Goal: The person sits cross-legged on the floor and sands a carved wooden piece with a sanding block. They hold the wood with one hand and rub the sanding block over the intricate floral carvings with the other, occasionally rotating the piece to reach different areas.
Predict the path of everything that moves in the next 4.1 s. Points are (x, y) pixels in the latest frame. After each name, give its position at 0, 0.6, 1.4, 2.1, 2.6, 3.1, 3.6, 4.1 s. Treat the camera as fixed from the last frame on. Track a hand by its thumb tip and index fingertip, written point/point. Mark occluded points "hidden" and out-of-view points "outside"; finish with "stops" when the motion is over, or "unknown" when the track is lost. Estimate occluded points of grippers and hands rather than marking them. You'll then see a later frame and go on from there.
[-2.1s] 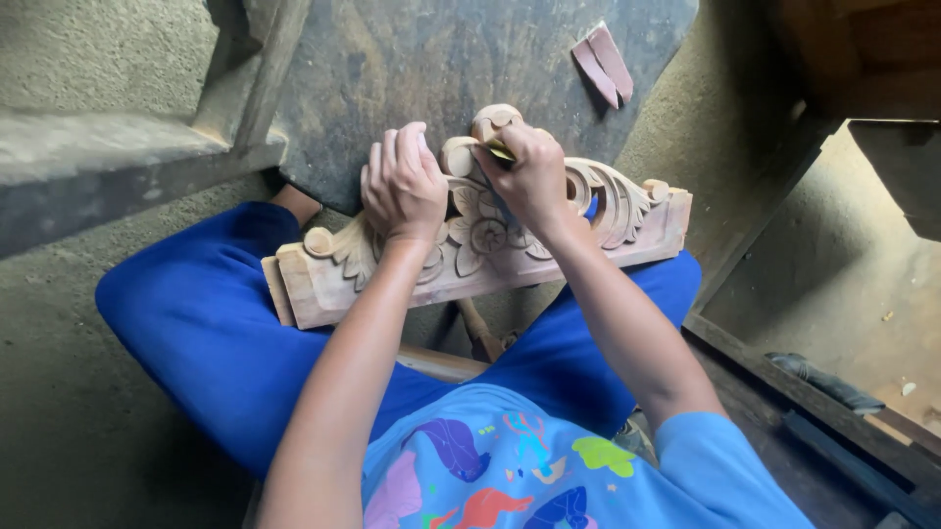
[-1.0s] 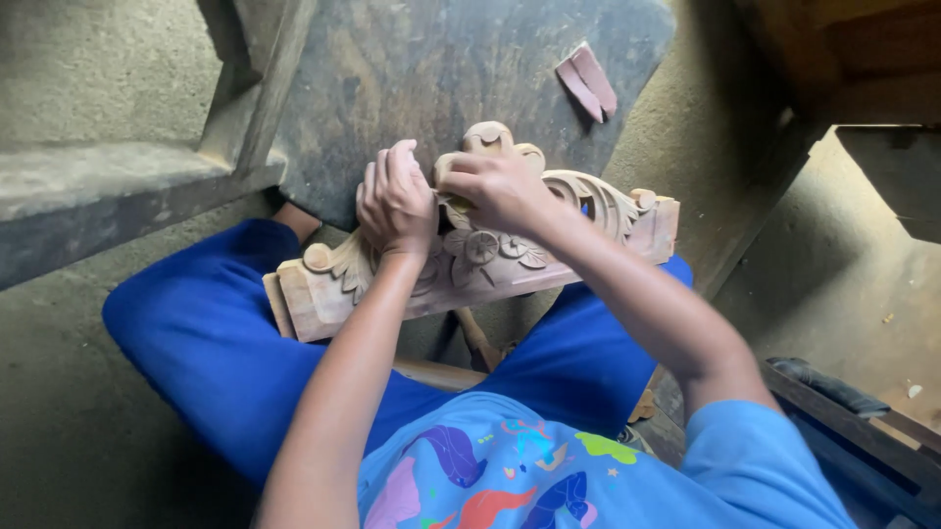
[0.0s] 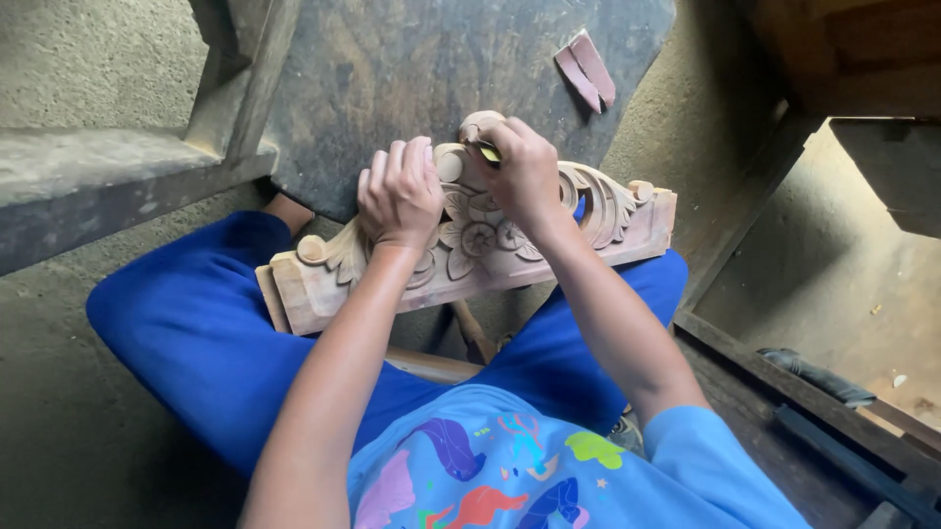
gray and yellow sanding block: (488, 151) (522, 183) (480, 129) (473, 132) (477, 142) (489, 166) (489, 159) (467, 131)
left hand: (428, 149)/(427, 142) (423, 148)/(420, 143) (427, 153)/(423, 149) (420, 150)/(418, 145) (409, 145)/(411, 137) (405, 144)/(408, 136) stops
right hand: (470, 151)/(481, 142) (500, 180)/(505, 175) (462, 133)/(490, 138) (445, 134)/(468, 126) (452, 143)/(472, 136) (503, 168)/(492, 166) (489, 188)/(464, 154) (464, 144)/(475, 129)

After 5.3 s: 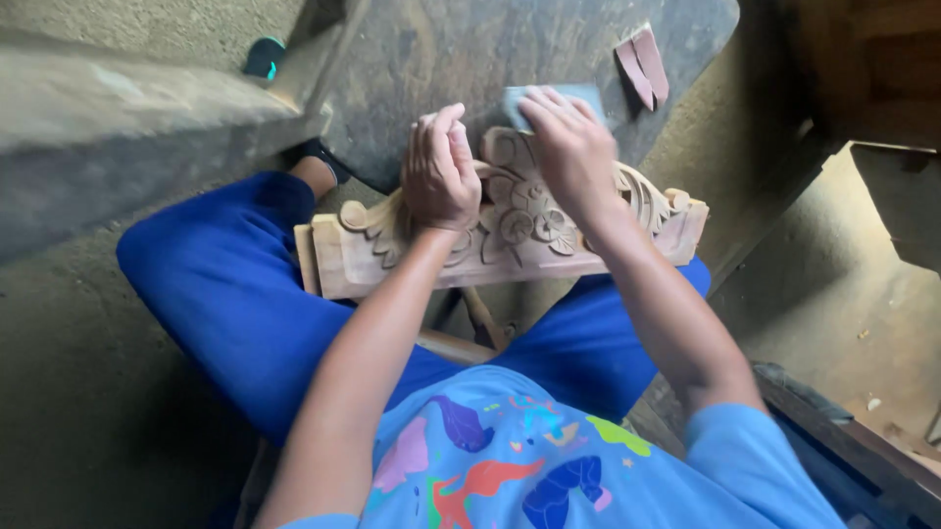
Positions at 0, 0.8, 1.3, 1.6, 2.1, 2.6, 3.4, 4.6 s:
carved wooden panel: (512, 225) (531, 233) (539, 234) (543, 228) (572, 270) (592, 232) (622, 208) (606, 217)
gray and yellow sanding block: (553, 104) (417, 191) (671, 316) (646, 325) (615, 305) (578, 149) (582, 182) (605, 133)
left hand: (453, 130)/(458, 105) (354, 211)/(363, 188) (533, 198)/(511, 149) (513, 199)/(502, 153) (565, 326)/(543, 277) (608, 151)/(576, 136) (599, 171)/(581, 175) (611, 130)/(594, 129)
right hand: (535, 121)/(516, 105) (392, 240)/(376, 214) (694, 317)/(691, 308) (672, 322)/(671, 312) (623, 294)/(628, 289) (686, 145)/(692, 139) (666, 127)/(686, 117) (662, 128)/(681, 120)

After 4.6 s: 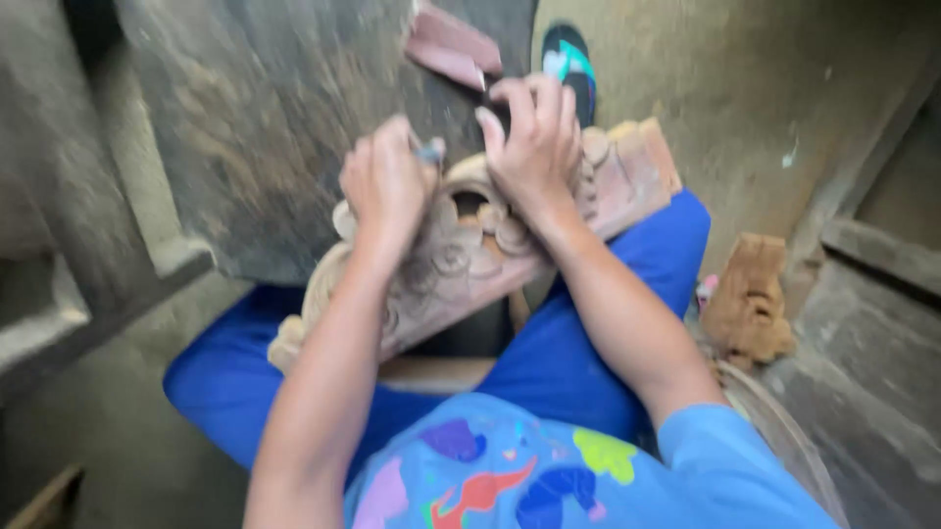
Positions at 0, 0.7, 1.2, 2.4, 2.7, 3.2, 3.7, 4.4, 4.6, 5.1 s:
carved wooden panel: (456, 250) (439, 251) (432, 254) (406, 264) (391, 292) (378, 277) (379, 288) (376, 293) stops
gray and yellow sanding block: (429, 153) (383, 178) (348, 184) (397, 281) (375, 165) (341, 170) (393, 264) (399, 217) (379, 186) (392, 257)
left hand: (436, 145)/(412, 157) (408, 170)/(428, 154) (379, 196)/(390, 167) (380, 286)/(391, 250) (312, 233)/(305, 205) (321, 214)/(315, 190) (311, 220)/(308, 197) (325, 221)/(313, 205) stops
right hand: (483, 117)/(496, 99) (471, 117)/(492, 100) (464, 125)/(487, 109) (388, 311)/(396, 241) (399, 183)/(371, 154) (346, 175)/(326, 150) (424, 287)/(386, 259) (379, 219)/(392, 214) (366, 199)/(385, 198) (375, 263)/(386, 254)

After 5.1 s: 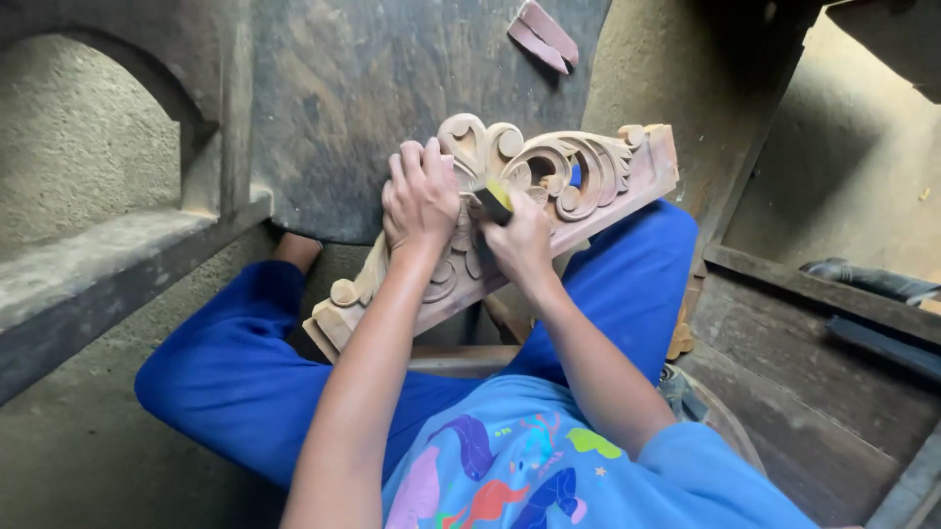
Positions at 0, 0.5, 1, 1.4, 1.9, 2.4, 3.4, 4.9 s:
carved wooden panel: (482, 228) (486, 228) (486, 223) (492, 218) (508, 189) (499, 197) (513, 234) (479, 228)
gray and yellow sanding block: (494, 203) (504, 162) (493, 151) (496, 126) (540, 200) (513, 145) (615, 236) (483, 158)
left hand: (451, 160)/(432, 143) (452, 159)/(433, 144) (453, 156)/(435, 138) (456, 160)/(440, 143) (457, 141)/(440, 128) (453, 144)/(437, 130) (463, 228)/(452, 191) (401, 156)/(399, 173)
right hand: (475, 209)/(488, 201) (492, 168)/(504, 175) (475, 159)/(500, 158) (479, 139)/(504, 138) (525, 194)/(541, 184) (504, 156)/(522, 150) (613, 216)/(617, 217) (488, 180)/(467, 155)

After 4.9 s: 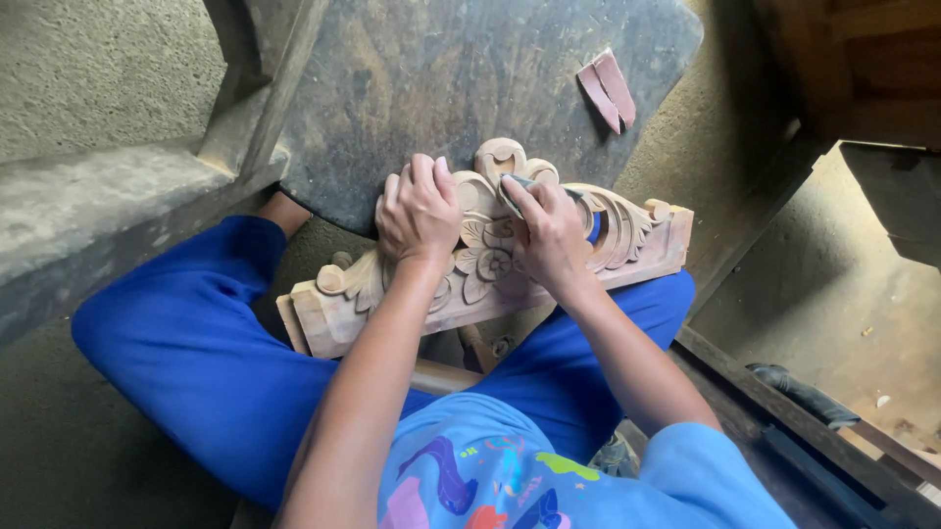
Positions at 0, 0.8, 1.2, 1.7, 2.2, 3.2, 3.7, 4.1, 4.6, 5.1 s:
gray and yellow sanding block: (519, 190) (511, 191) (507, 192) (506, 191) (540, 169) (557, 165) (530, 179) (553, 157) (533, 164) (486, 165)
right hand: (516, 211)/(505, 182) (517, 211)/(499, 179) (513, 211)/(495, 175) (512, 213)/(497, 171) (514, 184)/(493, 172) (518, 185)/(507, 167) (510, 193)/(495, 178) (515, 192)/(523, 198) (540, 182)/(528, 158) (474, 154)/(468, 126)

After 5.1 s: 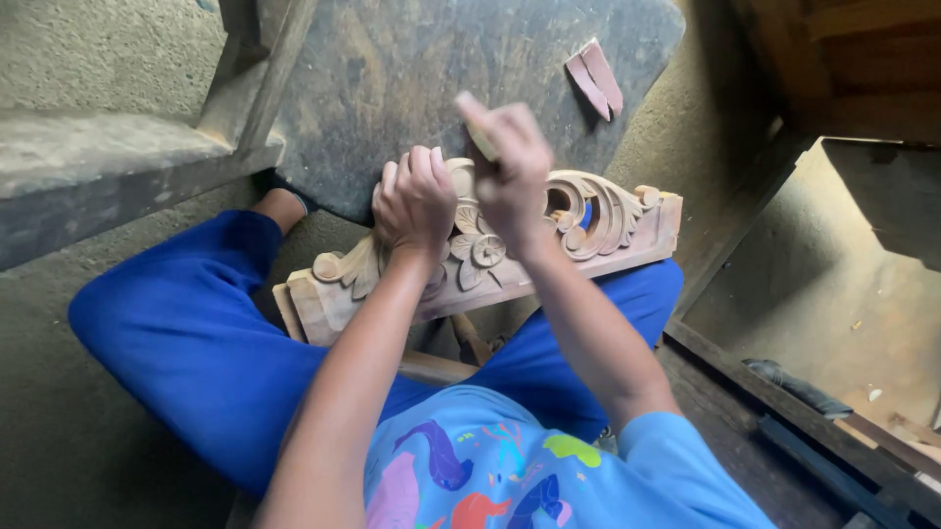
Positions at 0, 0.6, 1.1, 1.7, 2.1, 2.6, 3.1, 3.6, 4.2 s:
gray and yellow sanding block: (482, 138) (494, 164) (551, 140) (540, 158) (552, 162) (547, 162) (566, 128) (529, 151) (516, 167)
right hand: (470, 129)/(465, 98) (504, 184)/(486, 147) (510, 164)/(500, 152) (506, 176)/(491, 160) (507, 175)/(492, 159) (506, 178)/(492, 165) (524, 159)/(509, 144) (529, 169)/(519, 148) (507, 195)/(482, 154)

